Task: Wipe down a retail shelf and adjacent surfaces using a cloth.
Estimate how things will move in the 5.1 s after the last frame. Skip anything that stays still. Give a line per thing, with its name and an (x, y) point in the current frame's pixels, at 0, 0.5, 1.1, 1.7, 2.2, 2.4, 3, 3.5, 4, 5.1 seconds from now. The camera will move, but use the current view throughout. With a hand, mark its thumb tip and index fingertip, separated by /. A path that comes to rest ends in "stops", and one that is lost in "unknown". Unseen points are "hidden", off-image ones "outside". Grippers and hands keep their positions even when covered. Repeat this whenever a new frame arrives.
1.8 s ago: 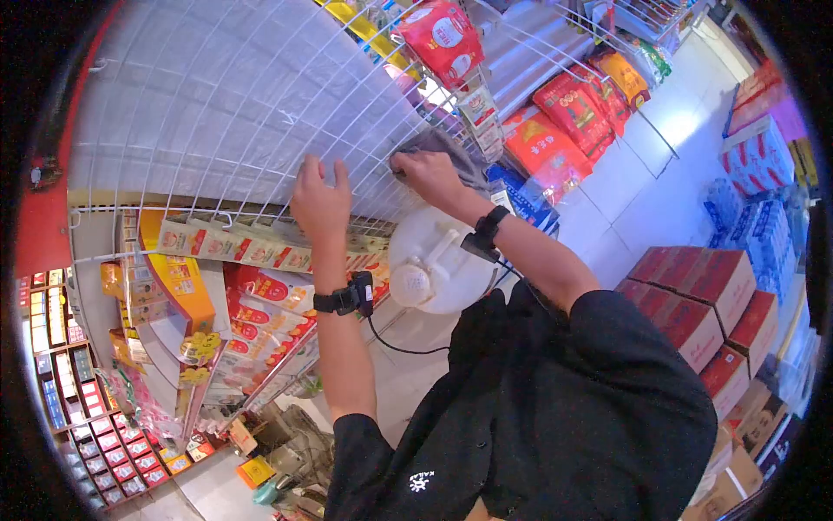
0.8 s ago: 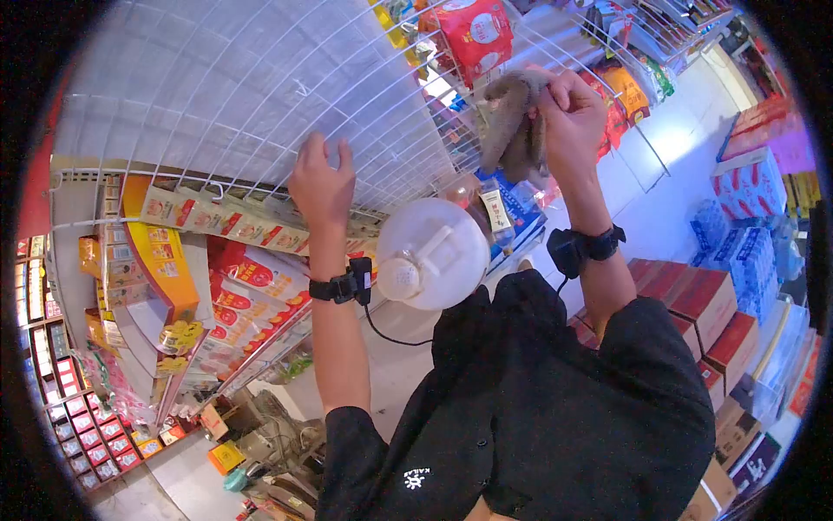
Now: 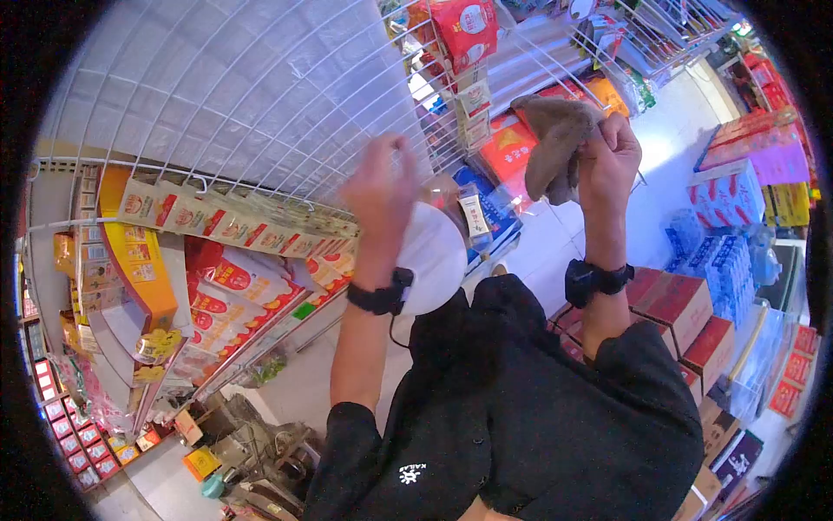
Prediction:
gray cleaning cloth: (557, 143) (506, 160) (440, 119) (441, 120) (437, 118) (432, 124) (427, 126) (417, 132) (415, 127) (450, 119)
left hand: (406, 142)/(389, 123) (438, 79)/(438, 76) (376, 168)/(365, 156) (321, 158)/(307, 135) (329, 147)/(320, 128) (328, 147)/(321, 129) (330, 149)/(320, 130) stops
right hand: (585, 120)/(609, 143) (556, 138)/(581, 156) (452, 108)/(448, 98) (452, 97)/(441, 84) (445, 116)/(442, 115) (443, 117)/(443, 117) (436, 124)/(442, 127) (425, 131)/(428, 133) (422, 126)/(421, 123) (461, 112)/(459, 108)

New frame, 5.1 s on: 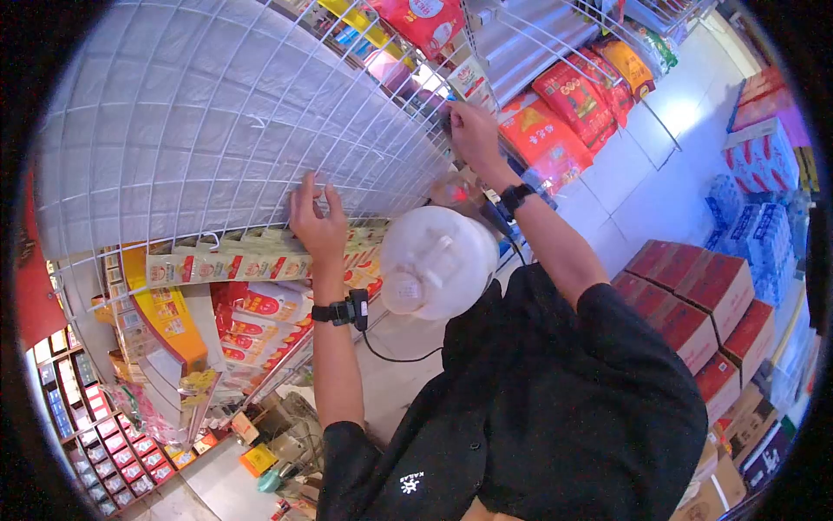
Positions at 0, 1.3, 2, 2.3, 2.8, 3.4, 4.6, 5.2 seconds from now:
gray cleaning cloth: (446, 122) (413, 154) (486, 173) (589, 215) (603, 269) (442, 413) (340, 474) (338, 495)
left hand: (328, 184)/(313, 168) (328, 184)/(314, 164) (324, 190)/(313, 167) (341, 203)/(326, 177) (571, 295)/(556, 279) (437, 403)/(420, 394) (349, 507)/(348, 508) (344, 499)/(344, 503)
right hand: (456, 113)/(453, 109) (416, 162)/(412, 156) (498, 172)/(499, 166) (603, 204)/(610, 206) (609, 263)/(617, 260) (438, 418)/(419, 408) (309, 457)/(303, 446) (325, 492)/(325, 493)

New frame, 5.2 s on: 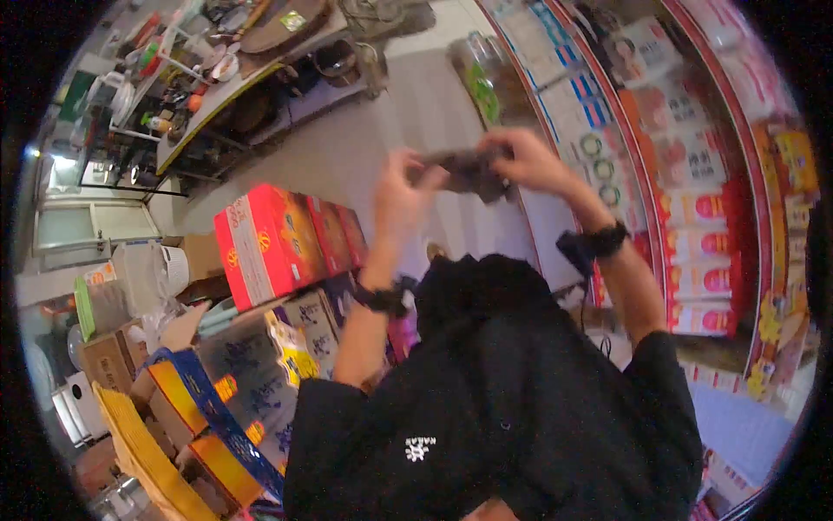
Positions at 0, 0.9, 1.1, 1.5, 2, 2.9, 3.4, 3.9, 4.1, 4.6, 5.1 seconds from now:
gray cleaning cloth: (465, 171) (331, 143) (307, 126) (331, 67) (348, 29) outside outside (316, 18) (301, 22) (322, 18) (328, 31)
left hand: (441, 170)/(414, 151) (281, 129)/(277, 125) (236, 109)/(231, 104) (247, 117)/(236, 124) (277, 104)/(271, 111) (240, 68)/(239, 70) (263, 61)/(262, 69) (316, 15)/(316, 21) (311, 16)/(314, 19) (326, 21)/(327, 26) (316, 11)/(317, 12)
right hand: (495, 160)/(480, 146) (380, 149)/(377, 140) (375, 129)/(375, 121) (400, 19)/(401, 16) outside outside outside (316, 14)/(316, 10) (313, 9)/(313, 3) (329, 9)/(322, 1) (351, 35)/(348, 30)

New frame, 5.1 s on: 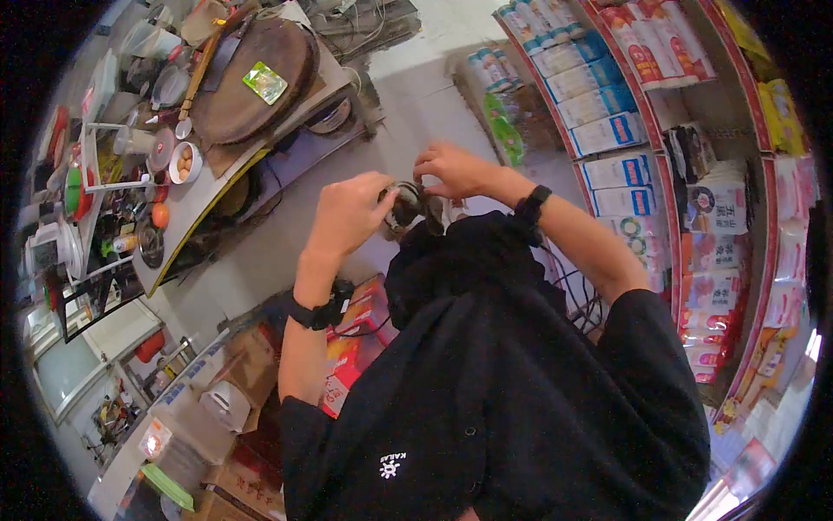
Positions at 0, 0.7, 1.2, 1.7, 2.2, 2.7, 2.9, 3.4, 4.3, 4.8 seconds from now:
gray cleaning cloth: (409, 206) (328, 167) (320, 192) (360, 175) (527, 77) (603, 57) (600, 42) (554, 25) (560, 19) (646, 55)
left hand: (395, 189)/(391, 181) (299, 168)/(291, 162) (283, 187)/(277, 180) (271, 201)/(266, 196) (462, 48)/(450, 53) (597, 58)/(587, 56) (604, 48)/(596, 46) (559, 22)/(550, 26) outside outside/(603, 4)
right hand: (431, 188)/(422, 176) (373, 191)/(377, 172) (378, 187)/(368, 169) (462, 128)/(462, 119) (590, 78)/(595, 70) (612, 62)/(617, 58) (609, 54)/(617, 49) (531, 37)/(567, 38) (561, 70)/(576, 61) (696, 125)/(706, 108)

